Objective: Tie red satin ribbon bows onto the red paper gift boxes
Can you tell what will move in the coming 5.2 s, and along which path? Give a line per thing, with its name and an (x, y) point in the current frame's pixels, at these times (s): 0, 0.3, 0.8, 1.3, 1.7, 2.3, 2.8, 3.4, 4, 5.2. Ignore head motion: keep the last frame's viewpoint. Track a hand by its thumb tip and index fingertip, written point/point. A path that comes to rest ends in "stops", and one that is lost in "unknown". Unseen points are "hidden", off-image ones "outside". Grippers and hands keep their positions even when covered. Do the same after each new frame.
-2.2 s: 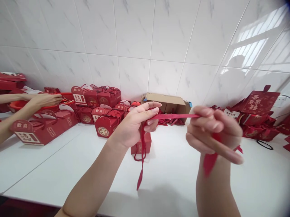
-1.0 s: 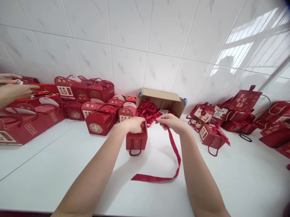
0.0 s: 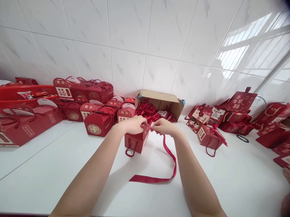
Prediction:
red gift box with rope handles: (136, 139) (136, 139) (137, 139) (137, 138) (140, 137) (138, 140) (137, 142) (140, 146) (143, 149) (142, 155)
long red satin ribbon: (175, 162) (175, 162) (175, 163) (174, 164) (163, 148) (168, 143) (156, 136) (156, 144) (158, 146) (154, 143)
left hand: (144, 129)/(146, 128) (143, 129)/(146, 128) (143, 127)/(145, 128) (142, 125)/(142, 128) (147, 113)/(148, 115) unknown
right hand: (151, 129)/(155, 133) (151, 128)/(156, 132) (148, 129)/(152, 133) (147, 128)/(149, 130) (145, 118)/(143, 122) (156, 118)/(155, 119) (170, 109)/(168, 118) (138, 124)/(138, 130) (138, 129)/(139, 134) (158, 149)/(154, 141)

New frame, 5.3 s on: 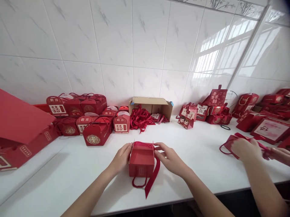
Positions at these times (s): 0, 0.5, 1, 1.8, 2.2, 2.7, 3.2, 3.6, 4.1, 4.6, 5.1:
red gift box with rope handles: (142, 160) (146, 171) stops
long red satin ribbon: (147, 146) (148, 152) (147, 155) (146, 152) (145, 152) (148, 152) (145, 155) (146, 157) (146, 127) (144, 135) (147, 132)
left hand: (134, 143)/(138, 147) (127, 155)/(121, 164) (131, 162)/(126, 166) (122, 163)/(125, 153) (119, 162)/(119, 157) (116, 160)/(119, 161) (102, 144)/(103, 151) (115, 127)/(112, 124) (143, 120)/(142, 128) (141, 130)/(142, 123) (132, 129)/(133, 124)
right hand: (155, 150)/(151, 146) (164, 151)/(169, 159) (161, 156)/(165, 161) (166, 157)/(158, 158) (170, 149)/(169, 149) (177, 151)/(177, 151) (183, 143)/(182, 143) (175, 130)/(173, 128) (151, 124)/(149, 123) (154, 133)/(149, 137) (166, 131)/(160, 130)

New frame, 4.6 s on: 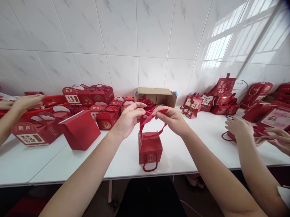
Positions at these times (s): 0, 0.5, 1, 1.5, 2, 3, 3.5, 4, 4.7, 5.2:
long red satin ribbon: (148, 116) (151, 114) (148, 138) (149, 139) (152, 142) (158, 138) (155, 139) (152, 142) (154, 138) (153, 138)
left hand: (145, 111)/(146, 106) (138, 110)/(139, 107) (123, 142)/(123, 140) (144, 139)/(138, 136) (147, 144)/(136, 145) (152, 133)/(151, 124) (145, 137)/(139, 139) (152, 131)/(146, 143) (150, 135)/(150, 136) (149, 137)/(149, 138)
right hand: (156, 113)/(152, 116) (167, 113)/(162, 112) (182, 139)/(180, 135) (154, 139)/(161, 145) (161, 140)/(167, 148) (162, 138)/(159, 135) (154, 135)/(152, 139) (153, 140)/(150, 142) (153, 136)/(154, 142) (153, 138)/(151, 136)

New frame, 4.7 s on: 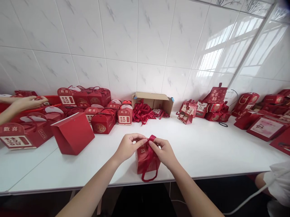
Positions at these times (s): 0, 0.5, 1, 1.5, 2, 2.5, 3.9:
red gift box with rope handles: (148, 158) (148, 159) (149, 160) (146, 161) (147, 164) stops
long red satin ribbon: (150, 143) (150, 143) (151, 147) (149, 146) (150, 150) stops
left hand: (147, 140)/(147, 141) (146, 142)/(146, 143) (146, 141)/(148, 140) (147, 146)/(148, 147) (149, 149)/(149, 149) (146, 148)/(147, 147) (147, 148)/(146, 152)
right hand: (150, 141)/(150, 147) (150, 143)/(147, 141) (148, 145)/(148, 151) (153, 146)/(148, 146) (155, 151)/(153, 145) (157, 148)/(144, 149) (157, 155)/(145, 163)

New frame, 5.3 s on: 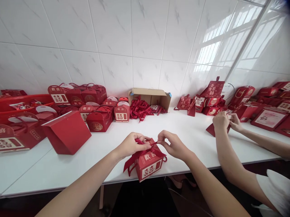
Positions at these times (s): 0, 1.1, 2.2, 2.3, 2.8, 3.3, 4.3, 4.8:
red gift box with rope handles: (148, 162) (148, 163) (170, 144) (182, 135) (197, 127) stops
long red satin ribbon: (149, 145) (150, 147) (167, 131) (181, 123) (198, 119) stops
left hand: (152, 147)/(142, 147) (153, 151)/(145, 148) (132, 134)/(131, 134) (130, 137)/(129, 137) (133, 136)/(130, 138) (135, 134)/(134, 136) (136, 135)/(134, 136) (136, 136)/(136, 137)
right hand: (160, 141)/(160, 143) (160, 137)/(161, 140) (175, 129)/(173, 131) (185, 121)/(184, 121) (162, 120)/(164, 118) (163, 113)/(163, 113) (163, 109)/(162, 113) unknown

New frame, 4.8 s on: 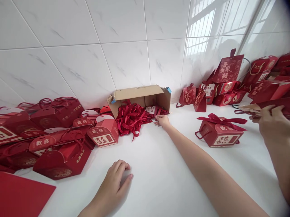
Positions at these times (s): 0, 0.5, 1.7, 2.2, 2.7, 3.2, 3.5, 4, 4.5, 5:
short dark red strip: hidden (127, 151) (122, 178) (123, 181) (124, 184) (118, 214) (118, 213) outside outside hidden
left hand: (130, 175)/(130, 174) (113, 162)/(124, 162) (117, 190)/(118, 192) (117, 191)/(119, 197) (117, 197)/(123, 201) (119, 202)/(118, 214) (120, 204)/(123, 210) (119, 206)/(119, 215) (100, 216)/outside outside

